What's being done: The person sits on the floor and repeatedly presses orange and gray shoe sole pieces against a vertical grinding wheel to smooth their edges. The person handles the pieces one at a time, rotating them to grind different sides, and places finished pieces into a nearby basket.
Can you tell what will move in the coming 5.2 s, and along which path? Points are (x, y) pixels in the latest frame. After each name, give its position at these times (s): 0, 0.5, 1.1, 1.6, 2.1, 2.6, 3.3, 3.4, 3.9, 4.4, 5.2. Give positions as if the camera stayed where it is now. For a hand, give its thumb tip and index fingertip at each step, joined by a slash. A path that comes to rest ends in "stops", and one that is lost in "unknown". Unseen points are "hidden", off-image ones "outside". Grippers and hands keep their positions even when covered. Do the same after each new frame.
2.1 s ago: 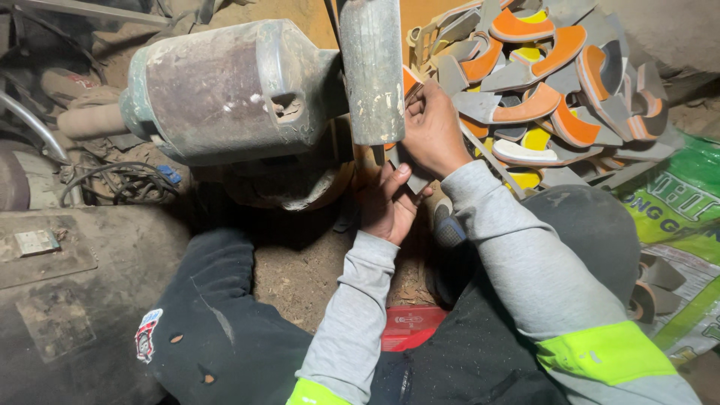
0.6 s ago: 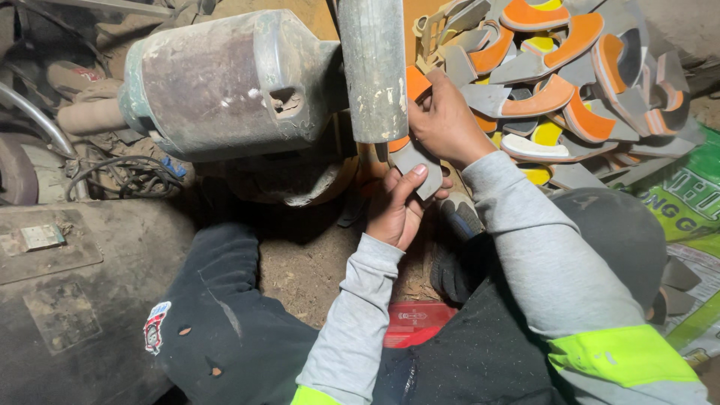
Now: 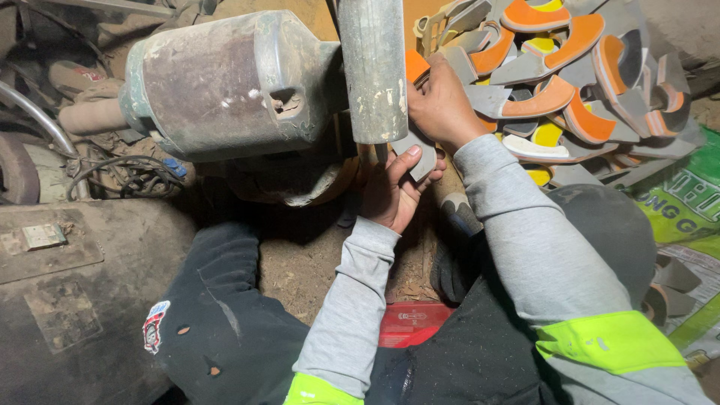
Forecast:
orange and gray shoe sole piece: (409, 139) (429, 178) (411, 146) (410, 143) (410, 139) (412, 149) (413, 141) (418, 147) (420, 169) (412, 154) (414, 140)
left hand: (412, 152)/(422, 141) (478, 200)/(487, 196) (491, 173)/(503, 158) (497, 162)/(510, 150) (486, 182)/(489, 162) (442, 175)/(447, 172) (436, 164)/(439, 166) (466, 172)/(466, 179) (426, 203)/(425, 193) (479, 210)/(476, 195) (468, 159)/(498, 154)
right hand: (392, 78)/(417, 73) (408, 157)/(414, 122) (422, 159)/(425, 134) (437, 142)/(431, 130) (414, 139)/(420, 110) (413, 101)/(421, 101) (397, 83)/(413, 87) (400, 111)/(421, 108) (435, 172)/(424, 166) (409, 146)/(415, 127) (423, 132)/(423, 120)

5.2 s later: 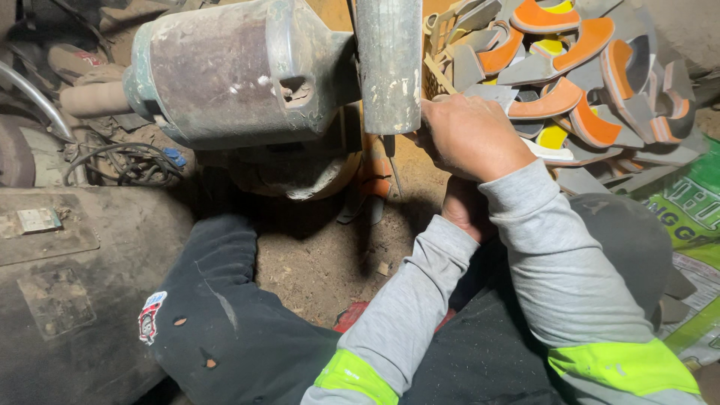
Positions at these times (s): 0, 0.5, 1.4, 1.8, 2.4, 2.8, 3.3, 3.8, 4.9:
orange and gray shoe sole piece: (419, 137) (414, 140) (407, 146) (408, 139) (432, 178) (430, 177) (412, 143) (413, 135) (414, 135)
left hand: (471, 159)/(502, 155) (468, 181)/(484, 166) (415, 177)/(425, 166) (411, 161)/(416, 150) (481, 207)/(483, 206) (455, 199)/(453, 197) (473, 113)/(520, 101) (478, 116)/(507, 107) (422, 140)/(425, 140)
right hand: (429, 130)/(429, 118) (412, 120)/(418, 109) (407, 92)/(426, 101) (399, 66)/(421, 77) (417, 153)/(429, 150) (443, 179)/(430, 160) (427, 149)/(426, 128) (425, 128)/(417, 105) (403, 57)/(423, 70)

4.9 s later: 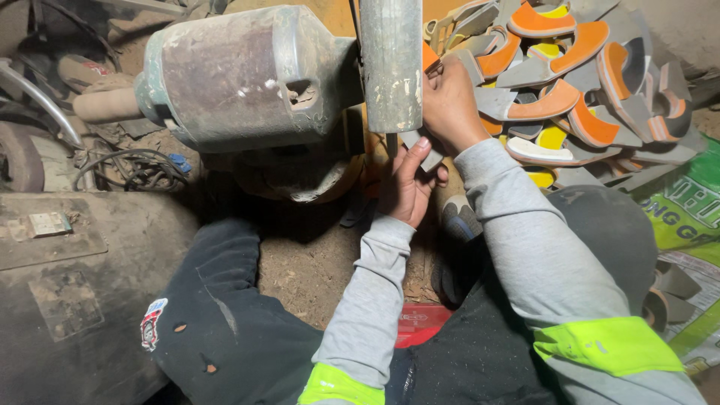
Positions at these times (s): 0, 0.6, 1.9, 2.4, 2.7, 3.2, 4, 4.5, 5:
orange and gray shoe sole piece: (415, 138) (432, 171) (407, 134) (438, 176) (422, 171) (420, 160) (410, 147) (409, 143) (410, 149)
left hand: (423, 142)/(426, 143) (459, 200)/(455, 208) (432, 172)/(430, 172) (450, 211)/(452, 202) (432, 211)/(423, 193) (431, 205)/(415, 189) (403, 179)/(399, 174) (402, 179)/(395, 171) (403, 181)/(398, 178)
right hand: (404, 62)/(423, 74) (435, 140)/(426, 131) (405, 103)/(422, 75) (453, 156)/(443, 133) (459, 150)/(463, 152) (445, 159)/(458, 141) (427, 132)/(441, 90) (424, 130)/(438, 89) (418, 132)/(439, 93)

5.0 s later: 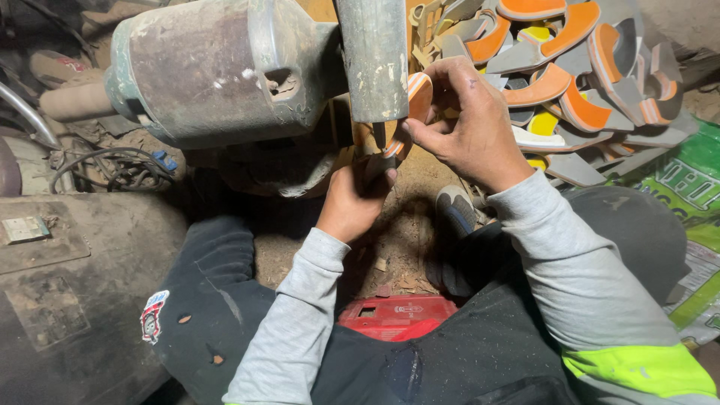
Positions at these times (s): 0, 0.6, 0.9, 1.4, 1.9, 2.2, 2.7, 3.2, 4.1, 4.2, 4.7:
orange and gray shoe sole piece: (399, 139) (397, 140) (394, 143) (389, 151) (382, 155) (378, 160) (368, 178) (399, 146) (390, 149) (388, 152) (380, 161)
left hand: (393, 173)/(389, 169) (391, 171)/(387, 166) (388, 173)/(384, 166) (377, 180)/(369, 178) (356, 183)/(360, 183) (351, 189)/(350, 193) (346, 202)/(342, 200) (377, 185)/(374, 168) (376, 181)/(372, 178) (373, 183)/(368, 183) (357, 188)/(359, 189)
right hand: (407, 121)/(428, 80) (406, 118)/(427, 78) (404, 121)/(425, 81) (399, 128)/(422, 89) (391, 141)/(417, 104) (389, 147)/(413, 119) (387, 169)/(409, 153) (429, 123)/(434, 99) (417, 110)/(425, 85) (415, 114)/(422, 90) (409, 133)/(414, 113)

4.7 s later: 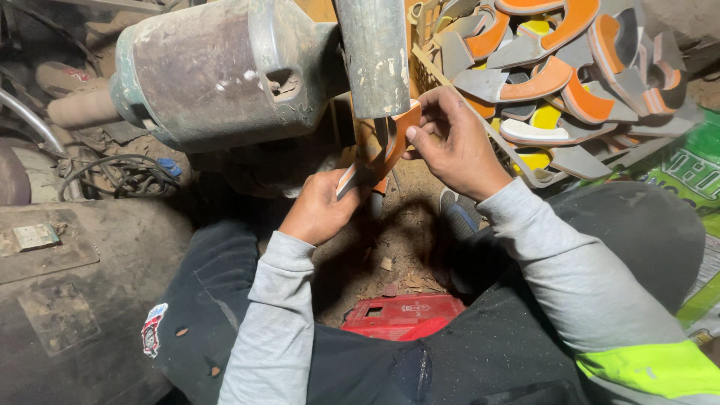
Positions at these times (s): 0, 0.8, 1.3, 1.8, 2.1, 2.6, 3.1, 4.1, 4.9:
orange and gray shoe sole piece: (382, 160) (372, 173) (384, 155) (400, 153) (395, 150) (376, 161) (351, 181) (376, 159) (375, 173)
left hand: (361, 188)/(362, 189) (352, 200)/(348, 203) (354, 211)/(343, 165) (387, 187)/(387, 169) (387, 177)/(386, 171) (358, 176)/(362, 161) (324, 180)/(324, 169) (351, 170)/(353, 158) (350, 196)/(349, 176)
right hand: (411, 131)/(415, 111) (405, 151)/(412, 135) (420, 162)/(417, 142) (421, 123)/(428, 95) (420, 113)/(431, 84) (412, 133)/(422, 109) (397, 177)/(402, 166) (414, 125)/(418, 106) (426, 160)/(428, 140)

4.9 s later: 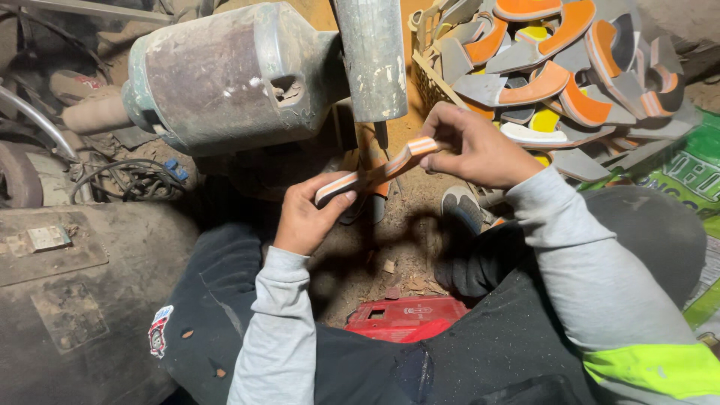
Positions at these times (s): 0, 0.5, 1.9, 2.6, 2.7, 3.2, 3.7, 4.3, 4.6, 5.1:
orange and gray shoe sole piece: (377, 175) (391, 160) (371, 172) (380, 176) (391, 166) (396, 150) (378, 164) (363, 186) (363, 181) (400, 153)
left hand: (352, 198)/(351, 179) (363, 169)/(369, 161) (341, 174)/(347, 170) (345, 175)/(349, 163) (353, 173)/(361, 162) (361, 167)/(378, 161) (343, 170)/(354, 164) (328, 179)/(342, 177) (337, 181)/(342, 168) (366, 168)/(386, 164)
right hand: (426, 163)/(428, 143) (419, 115)/(426, 125) (403, 140)/(420, 151) (418, 148)/(424, 152) (423, 129)/(436, 140) (425, 101)/(444, 114) (408, 124)/(426, 132) (400, 165)/(419, 169) (412, 169)/(410, 166) (425, 104)/(438, 112)

